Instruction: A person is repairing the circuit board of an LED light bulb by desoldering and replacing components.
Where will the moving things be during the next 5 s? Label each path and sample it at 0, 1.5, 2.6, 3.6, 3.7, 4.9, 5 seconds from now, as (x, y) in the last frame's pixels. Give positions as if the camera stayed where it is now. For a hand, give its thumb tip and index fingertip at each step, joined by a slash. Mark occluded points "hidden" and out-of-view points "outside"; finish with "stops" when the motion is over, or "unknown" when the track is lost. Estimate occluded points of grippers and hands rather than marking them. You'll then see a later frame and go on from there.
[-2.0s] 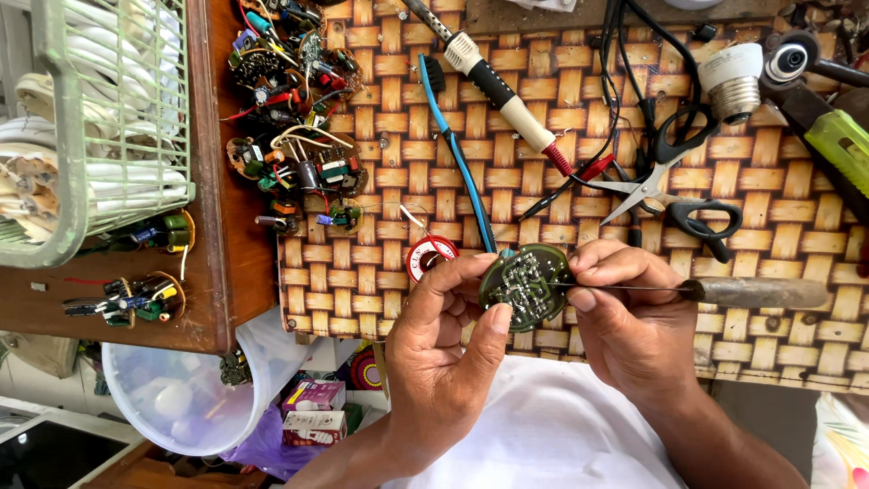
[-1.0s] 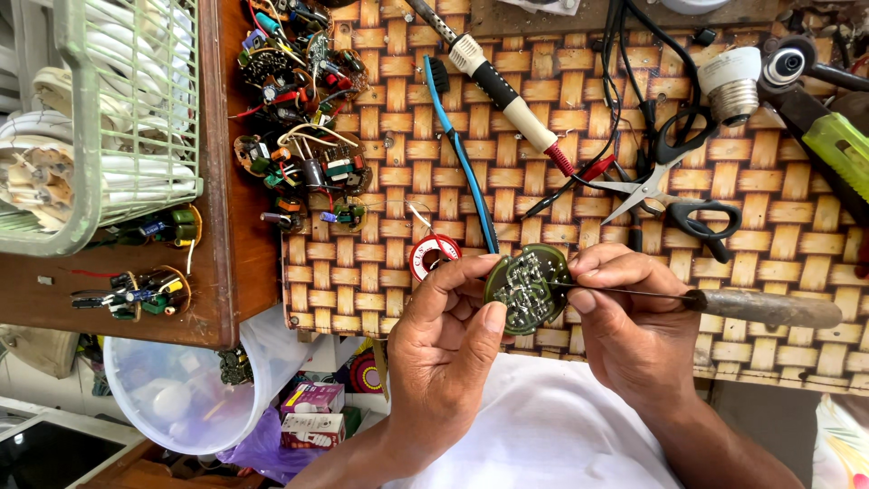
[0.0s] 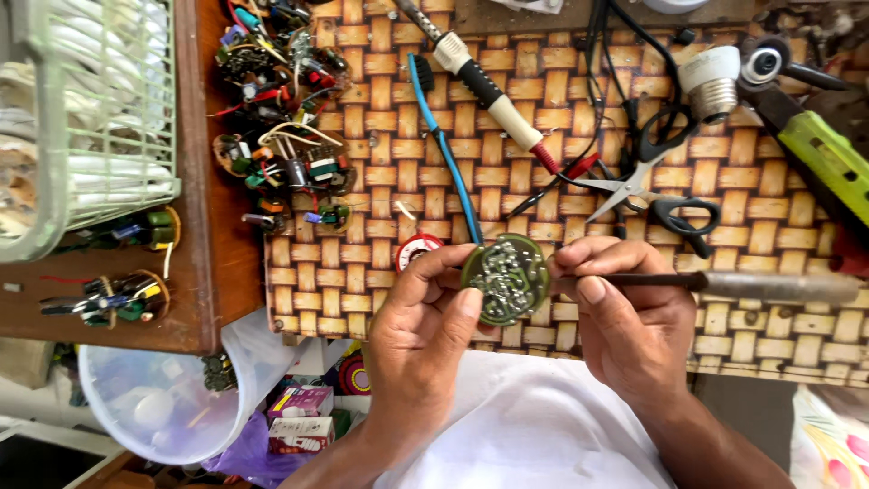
round green circuit board: (505, 278) (496, 276) (484, 285) (477, 293) (477, 292) (474, 287) (472, 286)
wooden-handled knife: (740, 284) (460, 164) stops
black-handled needle-nose pliers: (638, 205) (667, 253) (607, 323) (529, 341) (529, 341) (539, 338) (540, 337)
left hand: (472, 298)/(471, 255) (462, 297)/(463, 245) (466, 298)/(451, 271) (463, 311)/(444, 294) (463, 310)/(444, 295) (463, 305)/(441, 285) (460, 302)/(440, 285)
right hand: (590, 285)/(587, 271) (687, 281)/(692, 259) (625, 352)/(606, 351) (531, 364)/(512, 362) (530, 363)/(512, 361) (537, 348)/(539, 357) (536, 348)/(540, 351)

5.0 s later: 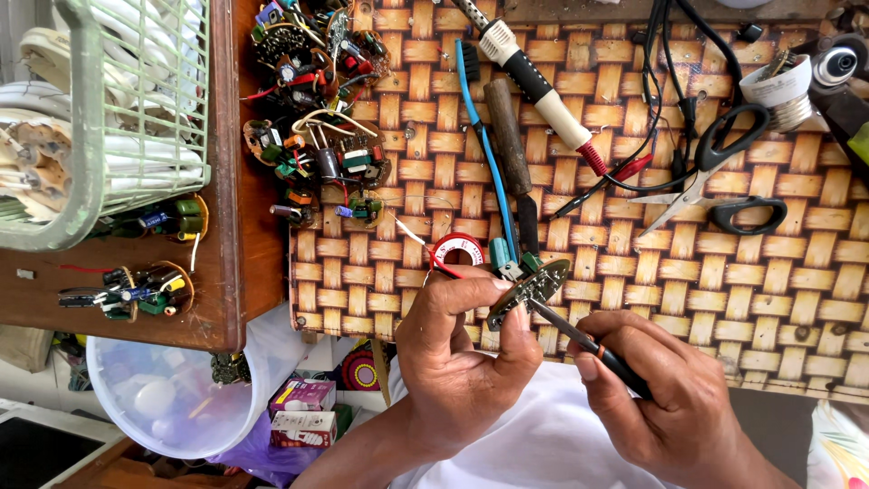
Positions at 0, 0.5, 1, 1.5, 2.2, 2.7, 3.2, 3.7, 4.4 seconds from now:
round green circuit board: (530, 292) (525, 285) (524, 282) (521, 276) (524, 272) (525, 280) (528, 285) (519, 295) (539, 309)
black-handled needle-nose pliers: (597, 349) (590, 344) (588, 333) (581, 336) (586, 339) (583, 344) (581, 354) (649, 301) (601, 254)
left hand: (515, 309)/(495, 290) (517, 305)/(488, 294) (516, 301)/(492, 289) (512, 297)/(485, 290) (514, 301)/(489, 286) (515, 310)/(490, 290) (521, 313)/(493, 297) (503, 307)/(483, 301) (527, 317)/(507, 307)
right hand: (589, 360)/(589, 362) (584, 355)/(599, 361) (584, 350)/(609, 363) (576, 355)/(605, 366) (582, 354)/(569, 393) (589, 357)/(616, 407) (602, 360)/(637, 404) (646, 307)/(652, 319) (626, 356)/(620, 325)

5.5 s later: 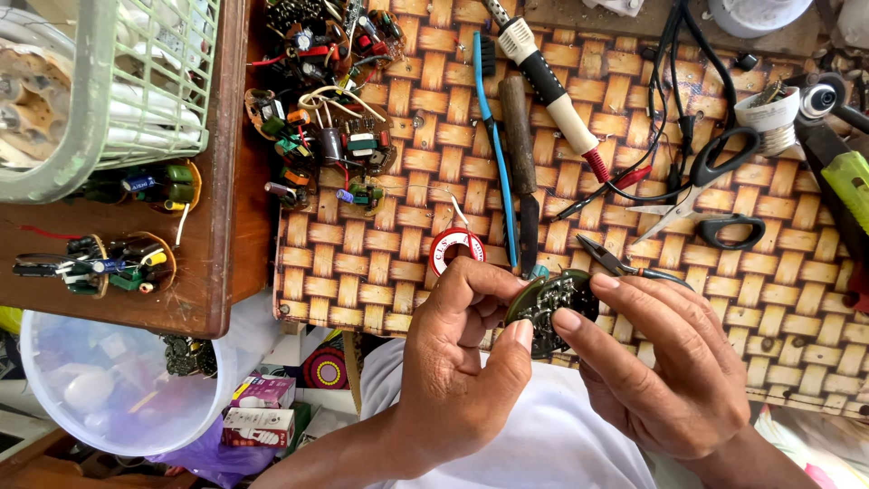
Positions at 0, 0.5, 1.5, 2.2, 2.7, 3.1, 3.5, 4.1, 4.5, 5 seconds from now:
round green circuit board: (553, 311) (553, 305) (562, 295) (571, 295) (570, 300) (565, 293) (534, 264) (532, 259) (523, 258) (514, 254)
black-handled needle-nose pliers: (625, 270) (625, 270) (625, 270) (625, 270) (625, 270) (625, 270) (625, 270) (668, 265) (713, 284) (613, 297)
left hand: (524, 325)/(521, 307) (527, 321)/(523, 306) (535, 316)/(531, 291) (539, 324)/(536, 293) (550, 330)/(536, 296) (545, 326)/(525, 293) (518, 308)/(489, 288) (517, 307)/(489, 286) (508, 306)/(478, 282) (497, 296)/(471, 290)
right hand: (587, 347)/(566, 320) (586, 337)/(559, 314) (615, 294)/(607, 263) (622, 286)/(605, 256) (627, 286)/(610, 259) (630, 279)/(616, 257) (628, 281)/(656, 258) (633, 276)/(653, 258) (702, 311)/(674, 277) (590, 322)/(603, 311)

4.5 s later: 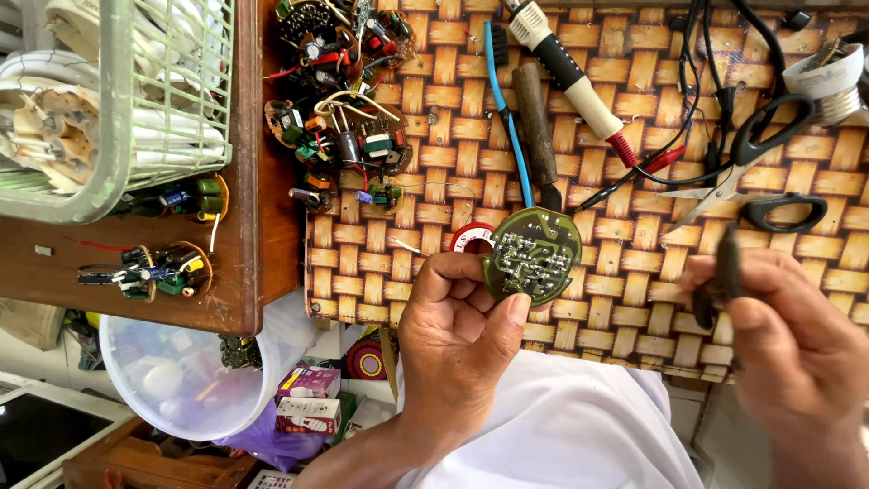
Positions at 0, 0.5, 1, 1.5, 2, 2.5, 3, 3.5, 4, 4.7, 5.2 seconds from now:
round green circuit board: (534, 255) (522, 252) (519, 251) (522, 251) (526, 253) (531, 247) (528, 250) (536, 255) (543, 254) (537, 250) (534, 232)
black-handled needle-nose pliers: (720, 283) (607, 306) (599, 295) (599, 294) (604, 297) (609, 302) (608, 295) (605, 301) (612, 309) (656, 286) (635, 262)
left hand: (519, 304)/(489, 281) (506, 296)/(480, 290) (506, 293)/(477, 291) (512, 295)/(480, 294) (516, 295)/(485, 294) (513, 290)/(491, 289) (511, 290)/(489, 291) (522, 295)/(500, 295) (522, 294)/(506, 289) (520, 281)/(502, 283) (518, 263)/(500, 265)
right hand: (736, 304)/(707, 268) (612, 318)/(624, 307) (590, 303)/(612, 317) (589, 302)/(611, 313) (594, 306)/(620, 324) (595, 309)/(624, 318) (599, 303)/(617, 313) (601, 312)/(624, 328) (600, 322)/(627, 323) (639, 295)/(662, 302) (618, 293)/(641, 267)

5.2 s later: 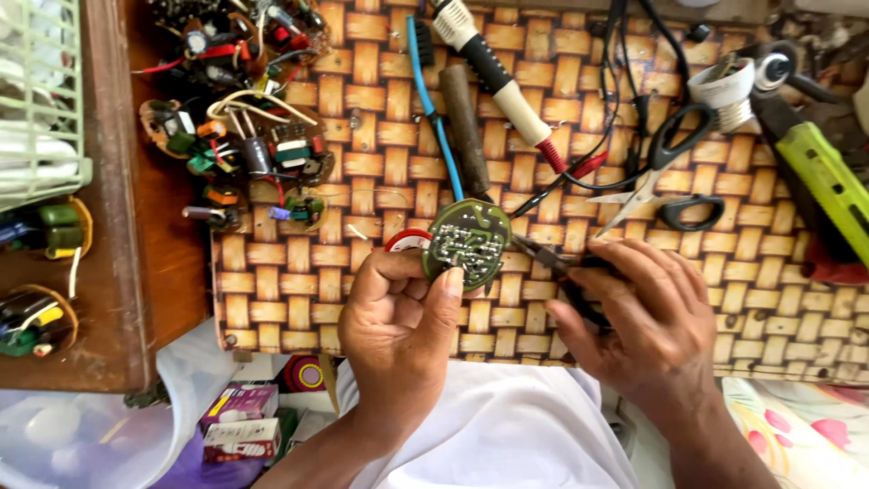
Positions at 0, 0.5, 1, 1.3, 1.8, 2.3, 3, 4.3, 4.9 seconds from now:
round green circuit board: (467, 244) (498, 232) (557, 225) (552, 223) (531, 225) (523, 233) (511, 231) (516, 249) (522, 246)
black-handled needle-nose pliers: (568, 272) (590, 259) stops
lime-green utility knife: (824, 186) (850, 179) outside hidden hidden hidden hidden (612, 307) (751, 299)
left hand: (452, 279)/(433, 282) (475, 273)/(457, 268) (523, 249)/(512, 248) (518, 239)/(505, 247) (500, 264)/(488, 257) (496, 273)/(481, 273) (491, 271)/(477, 272) (489, 279)/(474, 280) (493, 274)/(478, 271)
right hand: (552, 300)/(572, 273) (842, 176)/(849, 165) outside/(847, 207) (661, 266)/(660, 238) (567, 275)/(572, 256) (557, 275)/(560, 253) (544, 275)/(546, 256) (645, 274)/(622, 246) (755, 320)/(726, 286)

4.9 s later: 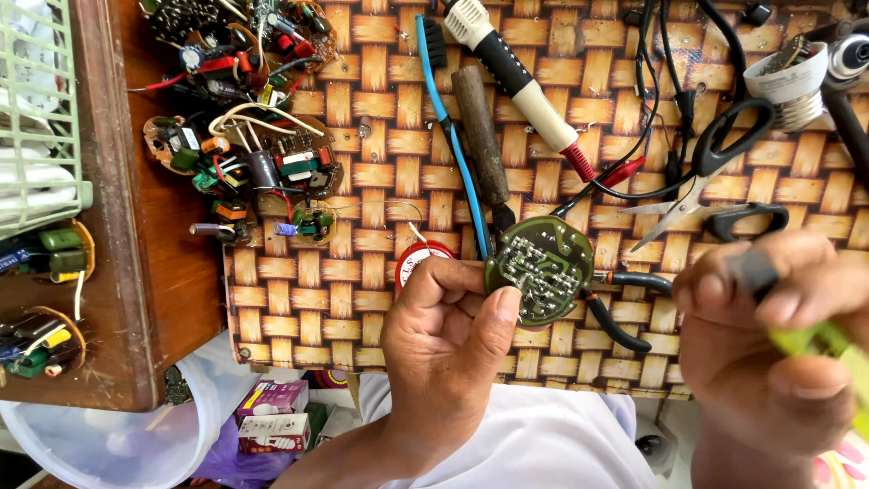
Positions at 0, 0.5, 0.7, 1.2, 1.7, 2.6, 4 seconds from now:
round green circuit board: (540, 270) (558, 279) (565, 288) (568, 289) (567, 286) (569, 298) (559, 238)
lime-green utility knife: (821, 346) (681, 421) (687, 429) (701, 421) (701, 411) (791, 397) (733, 333)
left hand: (508, 301)/(492, 297) (522, 320)/(504, 312) (523, 322)/(516, 308) (530, 294)/(523, 295) (532, 288)/(524, 291) (543, 290)/(539, 291) (544, 199)/(541, 228)
right hand: (826, 371)/(788, 321) (617, 375)/(638, 358) (607, 380)/(628, 361) (597, 363)/(614, 339) (596, 346)/(607, 331) (655, 357)/(663, 328) (599, 286)/(617, 270)

